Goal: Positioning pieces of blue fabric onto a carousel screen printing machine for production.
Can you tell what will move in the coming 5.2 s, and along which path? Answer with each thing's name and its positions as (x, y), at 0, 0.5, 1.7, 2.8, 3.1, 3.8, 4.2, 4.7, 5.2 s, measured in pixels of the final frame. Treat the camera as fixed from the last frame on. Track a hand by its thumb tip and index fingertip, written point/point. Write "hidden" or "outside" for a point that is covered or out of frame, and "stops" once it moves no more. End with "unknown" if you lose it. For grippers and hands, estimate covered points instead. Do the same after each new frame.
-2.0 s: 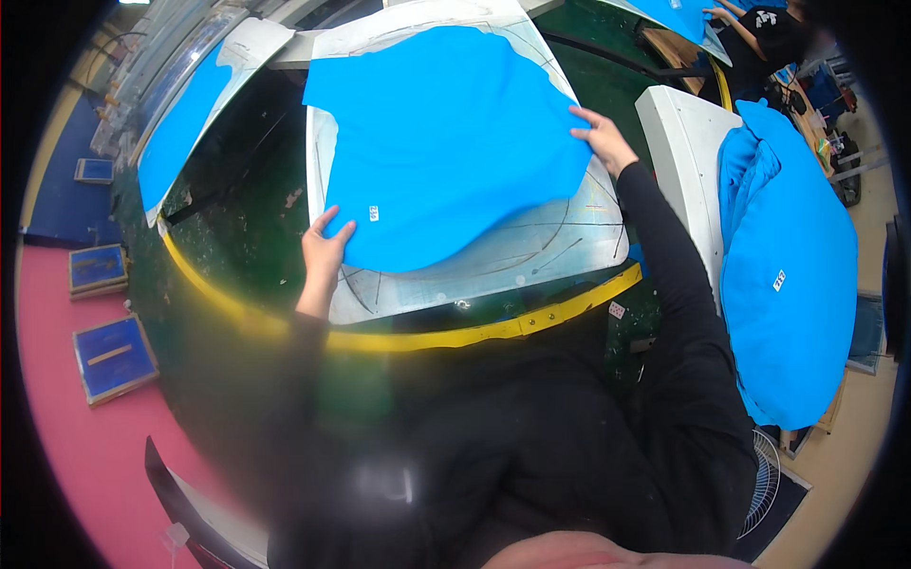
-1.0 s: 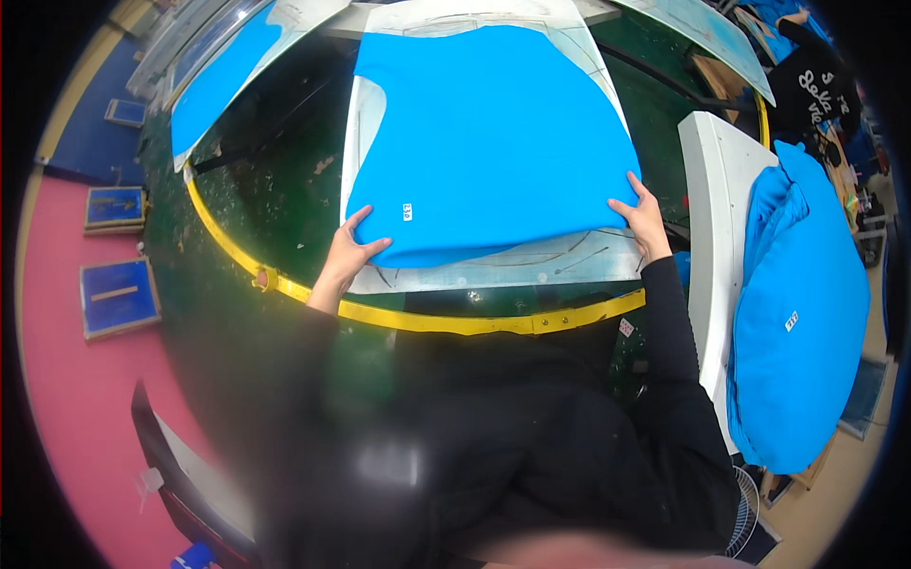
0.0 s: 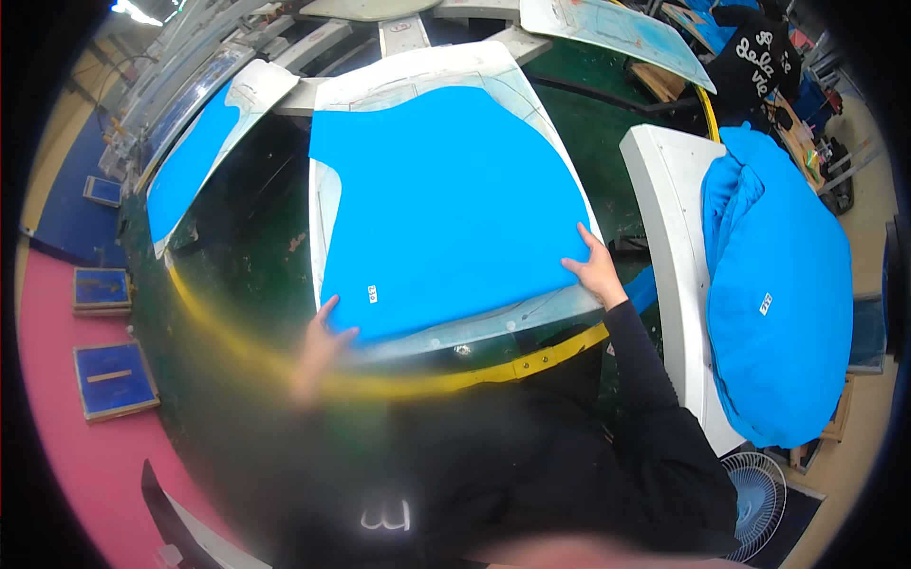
blue fabric piece: (444, 206) (448, 211) (475, 239) (500, 233) (493, 229) (452, 236) (450, 232) (465, 233) (465, 233)
blue fabric piece: (783, 284) (783, 284) (783, 284) (783, 284) (783, 284) (783, 284) (783, 284) (783, 284) (781, 314)
left hand: (358, 332)/(337, 297) (359, 336)/(338, 299) (338, 330)/(330, 311) (479, 264)/(467, 225) (537, 286)/(532, 241) (424, 340)/(427, 334) (450, 285)/(443, 257) (496, 378)/(525, 335) (611, 333)/(621, 307)
right hand: (563, 263)/(579, 224) (565, 261)/(583, 219) (561, 255)/(549, 230) (494, 250)/(498, 231) (595, 386)/(598, 363) (527, 318)/(524, 312) (524, 341)/(526, 339) (711, 351)/(722, 347) (715, 339)/(723, 337)

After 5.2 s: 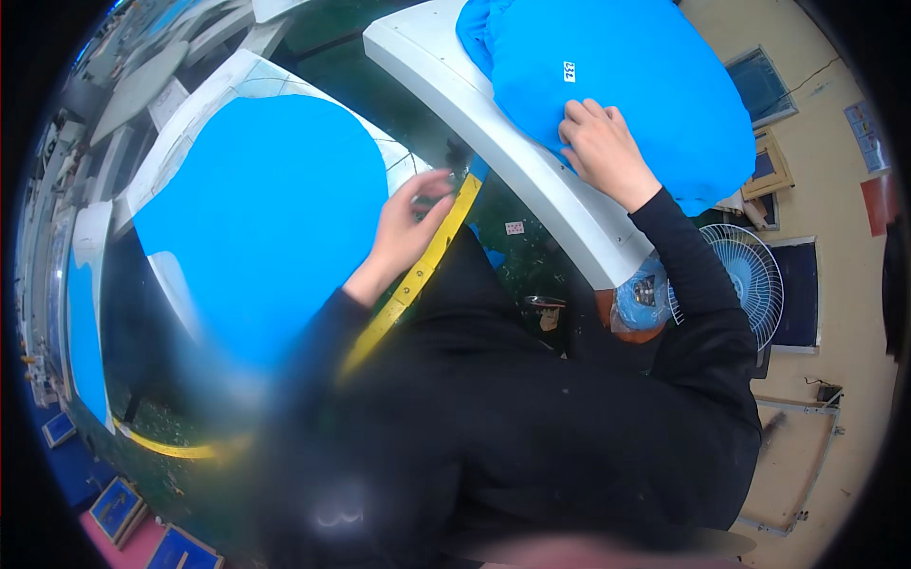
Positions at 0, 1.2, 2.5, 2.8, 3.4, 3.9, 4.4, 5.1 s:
blue fabric piece: (629, 88) (630, 46) outside (315, 41) (387, 71) (391, 85) stops
left hand: (446, 207)/(441, 178) outside unknown
right hand: (563, 145)/(570, 137) (722, 60)/(711, 55) outside outside (489, 71)/(483, 50) (505, 82)/(498, 57) (508, 94)/(500, 66) (511, 111)/(501, 94)

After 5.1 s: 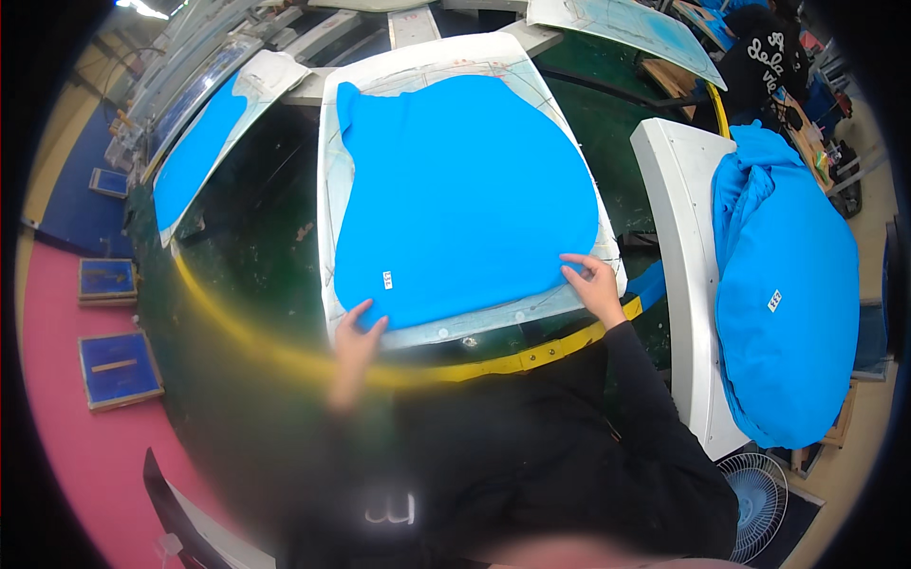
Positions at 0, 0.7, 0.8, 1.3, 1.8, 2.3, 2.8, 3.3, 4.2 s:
blue fabric piece: (463, 199) (448, 208) (439, 201) (416, 173) (378, 150) (631, 268) stops
blue fabric piece: (791, 292) (791, 292) (791, 292) (791, 292) (791, 292) (791, 292) (791, 292) (788, 314) (820, 341)
left hand: (380, 324)/(365, 303) (385, 337)/(360, 307) (380, 332)/(350, 297) (434, 192)/(411, 162) (362, 130)/(348, 115) (406, 230)/(379, 198) (505, 295)/(499, 251) (707, 296)/(702, 284) (852, 287)/(851, 245)
right hand: (565, 275)/(568, 252) (580, 284)/(583, 262) (582, 276)/(585, 255) (523, 243)/(521, 216) (528, 240)/(524, 216) (551, 240)/(549, 218) (741, 331)/(749, 329) (723, 318)/(731, 312) (817, 354)/(817, 331)

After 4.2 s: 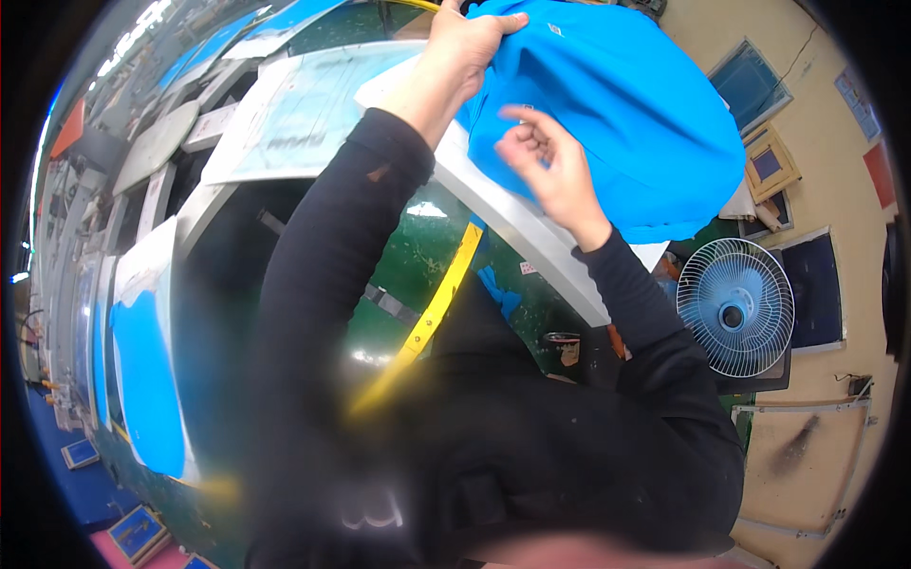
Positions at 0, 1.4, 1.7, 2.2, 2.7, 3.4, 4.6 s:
blue fabric piece: (612, 114) (126, 252) (242, 181) (309, 227) (326, 242) (330, 245) (345, 246)
left hand: (518, 25)/outside (52, 313)/(51, 306) (162, 299)/(155, 284) (289, 341)/(266, 332) (323, 375)/(291, 363) (337, 387)/(300, 373) (359, 394)/(333, 383)
right hand: (531, 137)/(520, 115) (213, 21)/(210, 23) (297, 52)/(286, 48) (400, 156)/(399, 130) (435, 197)/(432, 161) (455, 212)/(446, 172) (461, 223)/(451, 199)

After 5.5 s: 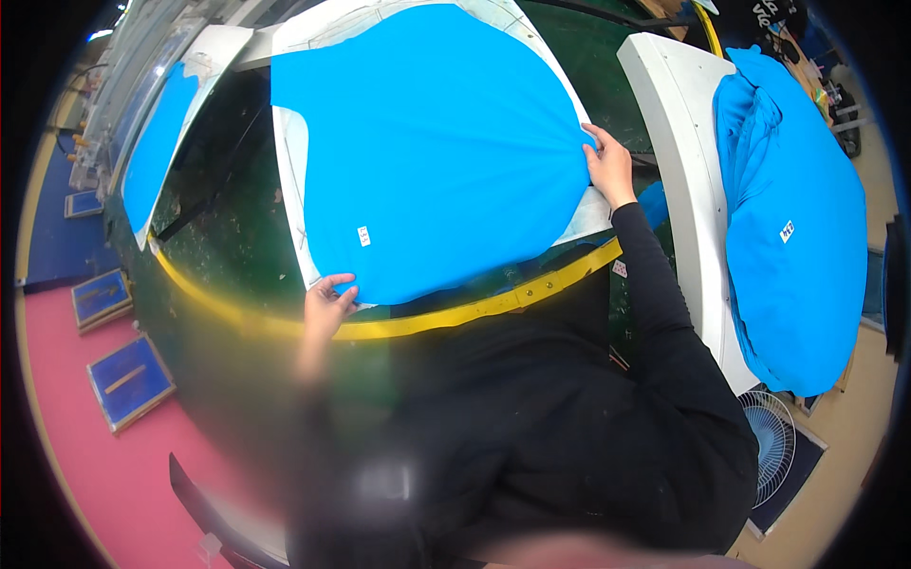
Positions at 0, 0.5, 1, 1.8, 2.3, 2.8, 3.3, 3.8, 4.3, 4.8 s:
blue fabric piece: (434, 154) (430, 150) (430, 146) (182, 133) stops
blue fabric piece: (800, 230) (800, 230) (800, 230) (800, 230) (801, 261) (825, 258) (827, 205) (514, 46) (305, 35) (342, 12)
left hand: (355, 289)/(350, 277) (355, 296)/(349, 283) (338, 293)/(329, 288) (483, 310)/(490, 297) (583, 297)/(597, 277) (810, 217)/(794, 237) (855, 154)/(851, 167) unknown
right hand: (582, 149)/(583, 127) (579, 123)/(585, 104) (546, 93)/(547, 68) (651, 164)/(655, 147) (753, 258)/(757, 261) (810, 261)/(808, 261) (855, 323)/(854, 300) unknown

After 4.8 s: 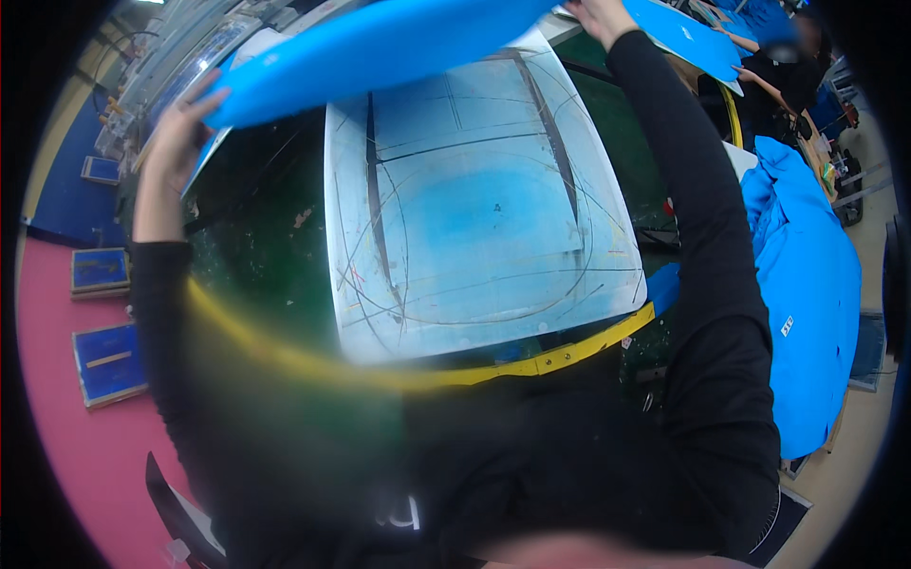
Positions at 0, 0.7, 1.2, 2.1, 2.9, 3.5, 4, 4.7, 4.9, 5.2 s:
blue fabric piece: (384, 50) (480, 180) (491, 209) (496, 214) (503, 230) (482, 236) (484, 240) (589, 301) stops
blue fabric piece: (811, 306) (811, 306) (811, 306) (811, 306) (811, 306) (811, 306) (811, 306) (798, 365) (801, 364) (815, 374)
left hand: (224, 93)/(222, 74) (395, 297)/(366, 251) (391, 325)/(364, 279) (386, 341)/(366, 290) (381, 339)/(356, 294) (412, 339)/(388, 311) (398, 349)/(363, 321) (552, 345)/(559, 288) (638, 356)/(655, 293) (793, 306)/(778, 304)
right hand: outside (603, 207)/(625, 176) (597, 256)/(625, 222) (592, 279)/(618, 242) (582, 291)/(581, 277) (552, 320)/(549, 305) (562, 350)/(557, 342) (755, 360)/(754, 359) (757, 359)/(760, 362) (796, 354)/(802, 363)

